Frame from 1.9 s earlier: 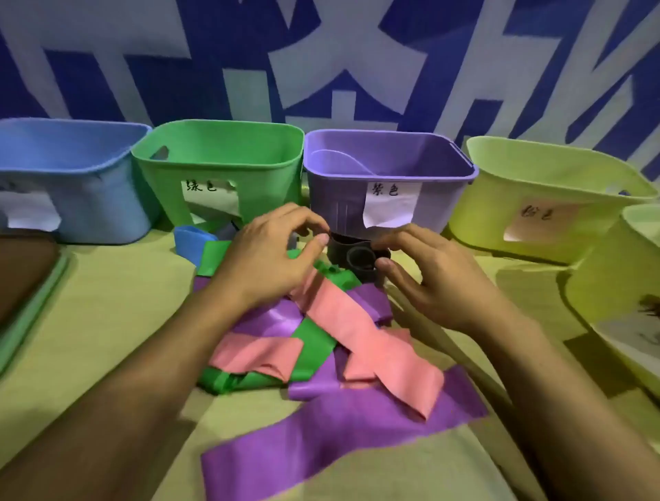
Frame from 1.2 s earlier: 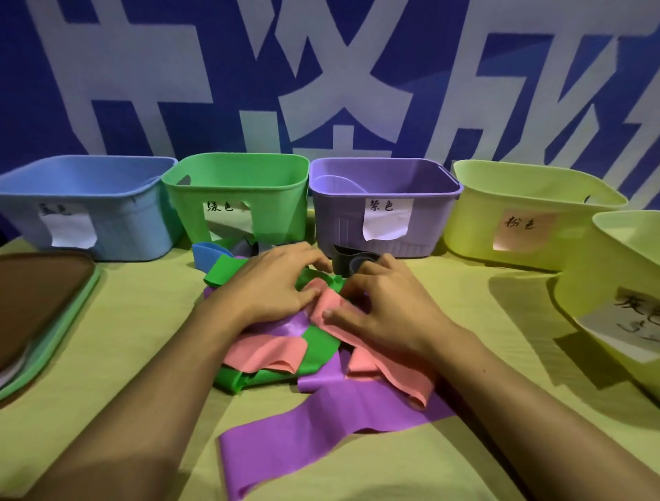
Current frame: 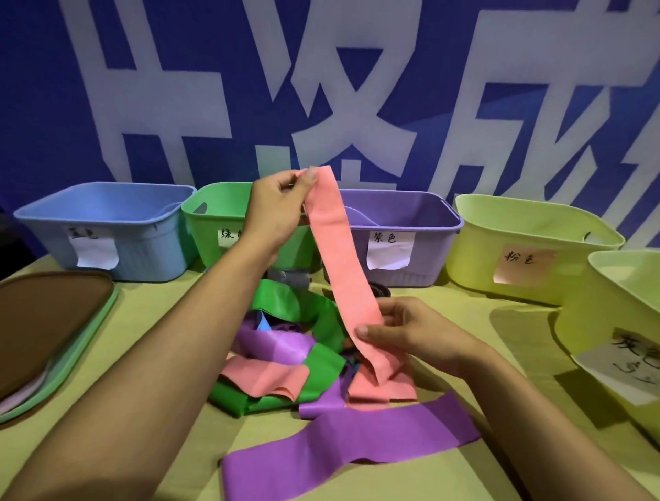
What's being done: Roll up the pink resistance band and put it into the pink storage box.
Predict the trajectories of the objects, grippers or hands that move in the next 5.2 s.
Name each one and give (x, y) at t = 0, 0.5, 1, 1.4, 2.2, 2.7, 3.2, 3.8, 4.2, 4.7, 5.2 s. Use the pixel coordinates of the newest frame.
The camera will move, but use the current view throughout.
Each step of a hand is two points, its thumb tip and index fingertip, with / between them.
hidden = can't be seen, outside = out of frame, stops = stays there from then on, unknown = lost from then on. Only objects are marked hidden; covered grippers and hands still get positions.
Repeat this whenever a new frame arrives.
pink resistance band: (346, 274) (319, 255) (346, 274) (380, 195) (411, 286) (380, 344) (374, 350) (376, 365) stops
left hand: (311, 171)/(319, 176) (242, 176)/(251, 179) (288, 229)/(289, 225) (349, 279)/(352, 270) (401, 205)/(436, 240) (353, 205)/(376, 237) (358, 240)/(361, 234) (356, 264)/(358, 261) (362, 269)/(360, 258) (361, 265)/(363, 266) (354, 266)/(355, 256)
right hand: (359, 333)/(350, 322) (382, 317)/(384, 315) (408, 193)/(397, 191) (392, 51)/(393, 47) (422, 95)/(412, 105) (380, 209)/(378, 214) (375, 231)/(371, 230) (381, 252)/(374, 275) (379, 262)/(377, 265) (369, 269)/(370, 263) (368, 276)/(367, 280)

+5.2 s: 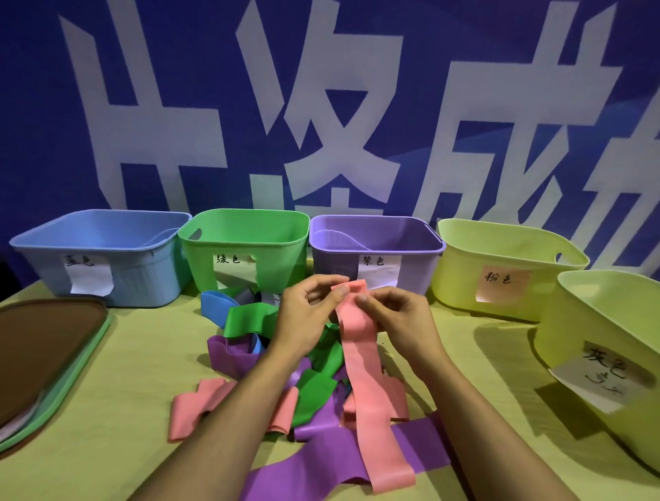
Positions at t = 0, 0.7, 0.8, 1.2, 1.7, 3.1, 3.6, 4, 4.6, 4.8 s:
pink resistance band: (367, 384) (368, 385) (367, 385) (368, 387) (370, 384) (364, 363) (364, 361) (360, 353) (356, 343) (359, 341)
left hand: (346, 289)/(347, 280) (354, 293)/(350, 281) (354, 283)/(354, 288) (358, 296)/(355, 292) (358, 305)/(353, 288) (352, 291)/(356, 301) (358, 307)/(356, 299) (355, 288)/(356, 297) (353, 301)/(355, 295) (355, 306)/(354, 293)
right hand: (359, 298)/(358, 302) (365, 293)/(361, 293) (364, 296)/(358, 294) (369, 286)/(358, 296) (368, 293)/(362, 297) (362, 300)/(358, 296) (366, 290)/(360, 309) (364, 297)/(359, 299) (366, 286)/(356, 301) (366, 288)/(358, 304)

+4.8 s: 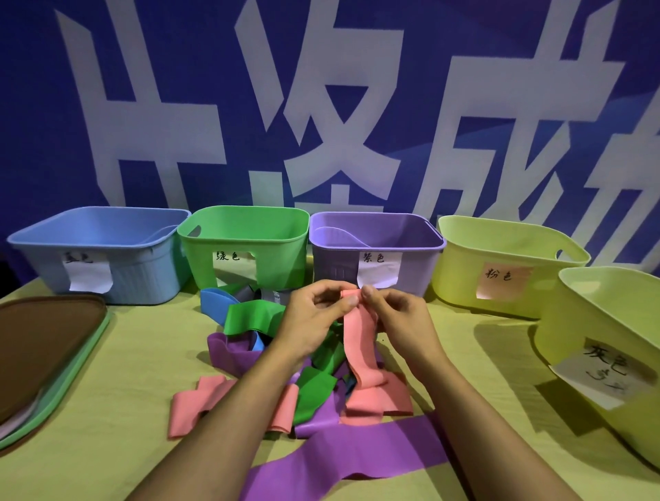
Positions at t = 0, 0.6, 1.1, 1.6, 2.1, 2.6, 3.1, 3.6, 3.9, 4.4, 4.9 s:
pink resistance band: (359, 338) (355, 331) (362, 326) (354, 319) (358, 316) (357, 309) (354, 303) (352, 301) (355, 296) (349, 300) (357, 283)
left hand: (355, 303)/(355, 290) (348, 287)/(354, 297) (359, 301)/(357, 294) (345, 273)/(356, 296) (360, 288)/(361, 296) (359, 299)/(357, 297) (349, 289)/(354, 301) (358, 306)/(358, 295) (360, 297)/(355, 288) (349, 296)/(354, 294) (347, 286)/(347, 280)
right hand: (366, 285)/(358, 302) (362, 296)/(355, 293) (367, 285)/(360, 310) (360, 297)/(354, 298) (369, 279)/(358, 307) (364, 294)/(359, 302) (362, 298)/(357, 293) (367, 288)/(362, 305) (365, 294)/(360, 297) (361, 298)/(353, 300) (364, 291)/(358, 288)

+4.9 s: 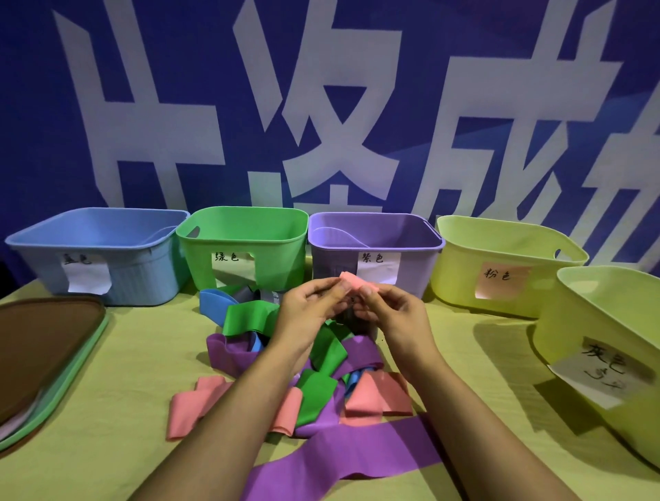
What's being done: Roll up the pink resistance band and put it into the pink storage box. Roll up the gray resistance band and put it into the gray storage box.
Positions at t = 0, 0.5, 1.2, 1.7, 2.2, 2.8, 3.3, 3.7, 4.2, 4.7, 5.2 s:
pink resistance band: (356, 283) (356, 291) (466, 214) hidden hidden hidden hidden hidden hidden hidden hidden
gray resistance band: hidden hidden (364, 318) (364, 318) (364, 318) (356, 312) (352, 304) (350, 298) (347, 322) (356, 321) (351, 295)
left hand: (346, 286)/(346, 280) (348, 289)/(357, 275) (355, 297)/(361, 291) (355, 301)/(361, 293) (340, 302)/(351, 293) (339, 323)/(328, 294) (356, 292)/(323, 283) (331, 278)/(334, 270) (343, 260)/(339, 230) (362, 195)/(361, 209) (358, 168)/(350, 158)
right hand: (363, 291)/(357, 289) (360, 295)/(350, 290) (462, 208)/(466, 230) (455, 225)/(470, 241) (387, 261)/(392, 265) (343, 325)/(365, 302) (370, 309)/(363, 294) (366, 313)/(356, 285) (352, 288)/(346, 295) (361, 255)/(351, 242) (355, 246)/(350, 255)

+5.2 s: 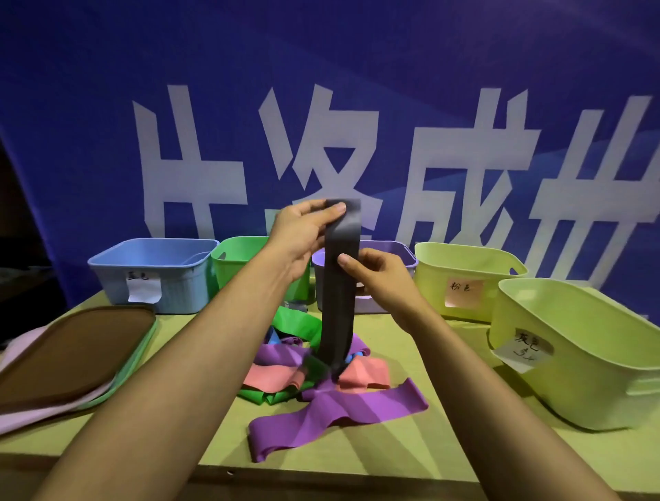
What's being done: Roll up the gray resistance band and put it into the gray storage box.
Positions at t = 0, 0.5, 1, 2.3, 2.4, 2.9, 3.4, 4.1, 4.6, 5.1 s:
gray resistance band: (339, 289) (333, 252) (316, 262) (342, 309) (343, 311) (345, 351) (344, 358) (349, 371) stops
left hand: (342, 210)/(338, 203) (323, 160)/(316, 155) (276, 181)/(272, 175) (329, 266)/(326, 249) (332, 266)/(330, 252) (338, 270)/(341, 259) (337, 281)/(338, 271) (340, 301)/(340, 293) (336, 300)/(337, 297) (338, 307)/(336, 295)
right hand: (342, 258)/(339, 266) (334, 314)/(336, 315) (354, 341)/(357, 312) (353, 291)/(353, 302) (351, 291)/(352, 304) (363, 269)/(367, 285) (349, 281)/(349, 275) (352, 298)/(349, 294) (346, 303)/(346, 294) (348, 299)/(344, 301)

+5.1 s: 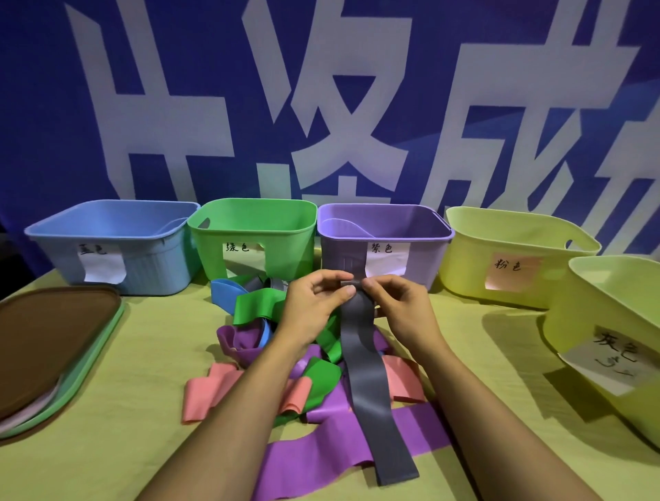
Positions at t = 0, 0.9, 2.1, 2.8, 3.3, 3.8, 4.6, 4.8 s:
gray resistance band: (368, 381) (370, 380) (374, 369) (373, 363) (373, 357) (366, 350) (368, 345) (366, 339)
left hand: (352, 293)/(351, 278) (349, 283)/(350, 282) (350, 276)/(352, 294) (357, 288)/(354, 283) (361, 305)/(356, 287) (352, 272)/(353, 288) (360, 292)/(355, 281) (367, 301)/(361, 288)
right hand: (366, 282)/(361, 285) (361, 288)/(360, 277) (363, 290)/(358, 276) (371, 272)/(374, 303) (366, 283)/(363, 293) (363, 292)/(358, 280) (370, 276)/(364, 297) (370, 278)/(365, 291)

